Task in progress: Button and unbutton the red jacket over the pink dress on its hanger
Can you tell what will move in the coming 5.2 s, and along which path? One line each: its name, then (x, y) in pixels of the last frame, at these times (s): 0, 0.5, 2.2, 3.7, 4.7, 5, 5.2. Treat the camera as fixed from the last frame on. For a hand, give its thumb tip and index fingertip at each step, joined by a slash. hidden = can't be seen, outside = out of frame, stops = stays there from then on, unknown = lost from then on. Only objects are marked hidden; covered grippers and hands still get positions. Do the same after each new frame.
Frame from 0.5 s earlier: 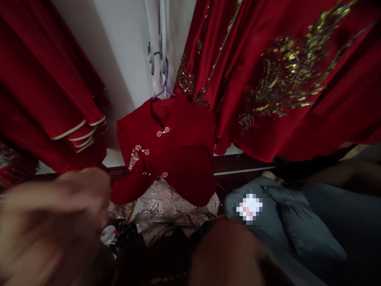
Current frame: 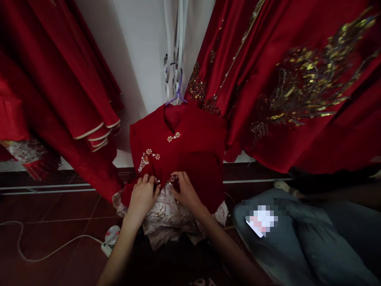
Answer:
left hand: (157, 184)/(155, 183) (156, 155)/(155, 152) (160, 155)/(161, 152) (171, 142)/(175, 138) (174, 137)/(174, 135) (174, 135)/(173, 137) (174, 136)/(173, 138)
right hand: (174, 188)/(172, 176) (174, 184)/(172, 180) (223, 252)/(217, 250) (184, 152)/(180, 146) (183, 142)/(177, 132) stops

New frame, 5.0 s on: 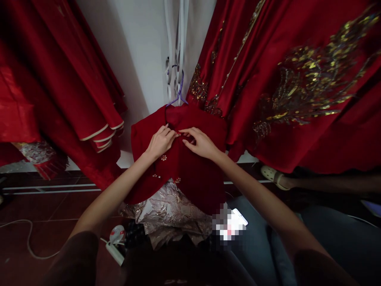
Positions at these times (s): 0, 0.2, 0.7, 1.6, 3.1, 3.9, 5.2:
red jacket with floral clasps: (177, 156) (178, 156) (178, 157) (179, 131) (134, 178) stops
pink brocade dress: (173, 214) (173, 214) (173, 214) (173, 214) (183, 187) (182, 188) (190, 191)
left hand: (177, 136)/(175, 138) (176, 137)/(175, 139) (176, 137)/(175, 136) (158, 130)/(156, 120) (144, 153)/(142, 136) (137, 134)/(139, 139) (185, 155)/(184, 155)
right hand: (185, 142)/(179, 133) (185, 141)/(179, 132) (186, 143)/(180, 133) (176, 128)/(198, 120) (217, 121)/(215, 121) (230, 130)/(229, 131) (240, 122)/(238, 123)

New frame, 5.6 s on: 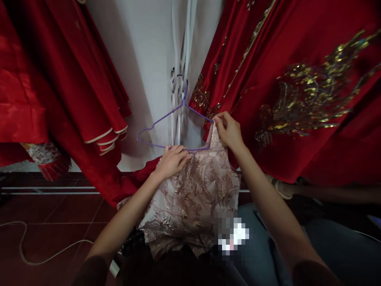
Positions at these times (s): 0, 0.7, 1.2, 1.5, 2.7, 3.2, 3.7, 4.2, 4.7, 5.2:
red jacket with floral clasps: (136, 180) (136, 180) (136, 180) (136, 180) (130, 171) (141, 156) (144, 153) (146, 151) (142, 146) (173, 132)
pink brocade dress: (190, 200) (191, 197) (193, 198) (193, 197) (189, 194) (196, 192) (198, 193) (195, 195) (185, 196) (185, 196)
left hand: (191, 159)/(188, 160) (139, 144)/(141, 145) (137, 145)/(139, 145) (156, 123)/(157, 124) (136, 136)/(136, 140) (164, 108)/(161, 107) unknown
right hand: (215, 119)/(214, 121) (217, 116)/(219, 121) (218, 115)/(220, 120) (213, 121)/(215, 125) (212, 122)/(213, 125) (220, 118)/(219, 120) (220, 118)/(219, 120) (207, 117)/(212, 126) (186, 139)/(183, 145) (189, 136)/(191, 129)

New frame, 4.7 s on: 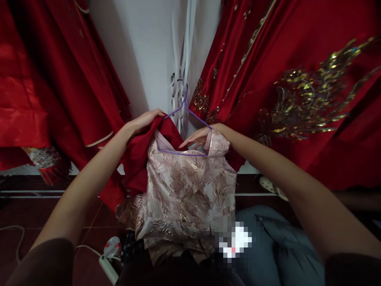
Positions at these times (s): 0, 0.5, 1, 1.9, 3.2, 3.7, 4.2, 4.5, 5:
red jacket with floral clasps: (142, 149) (172, 135) (180, 136) (192, 142) (183, 146) stops
right hand: (185, 142)/(183, 148) (189, 139)/(191, 132) (225, 126)/(225, 124) (195, 136)/(195, 134) (182, 157)/(182, 151) (182, 155)/(180, 150) (184, 155)/(181, 150) (184, 155)/(182, 146) (185, 155)/(182, 144)

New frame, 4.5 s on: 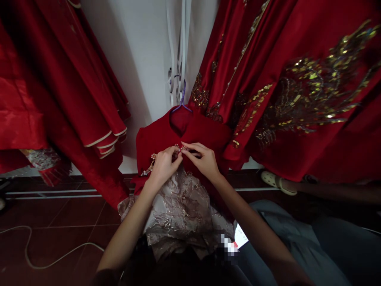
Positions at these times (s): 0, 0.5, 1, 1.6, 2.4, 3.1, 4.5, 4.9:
red jacket with floral clasps: (183, 143) (184, 143) (183, 144) (181, 149) (186, 155) (184, 157) stops
left hand: (181, 155)/(184, 153) (183, 154)/(183, 155) (181, 161)/(182, 150) (163, 181)/(163, 174) (191, 194)/(195, 190) (159, 163)/(158, 160) (161, 163)/(162, 160) (161, 180)/(159, 168)
right hand: (185, 153)/(182, 143) (186, 153)/(183, 141) (187, 160)/(191, 141) (199, 180)/(195, 164) (173, 168)/(172, 167) (163, 169)/(167, 160) (167, 159)/(166, 158) (174, 173)/(172, 171)

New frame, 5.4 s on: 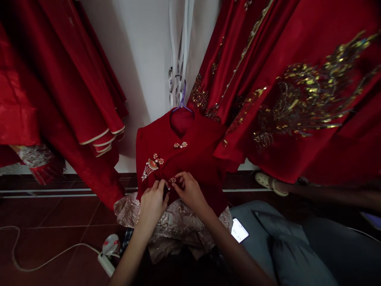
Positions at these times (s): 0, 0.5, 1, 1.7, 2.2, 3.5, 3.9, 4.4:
left hand: (165, 193)/(166, 187) (166, 188)/(168, 186) (169, 191)/(169, 185) (165, 191)/(165, 187) (169, 189)/(169, 189) (159, 162)/(161, 159) (159, 162)/(160, 159) (184, 148)/(183, 145)
right hand: (176, 184)/(176, 178) (177, 182)/(179, 180) (174, 186)/(174, 184) (181, 190)/(181, 181) (175, 188)/(174, 184) (179, 192)/(178, 190) (178, 193)/(178, 190) (199, 200)/(200, 196)

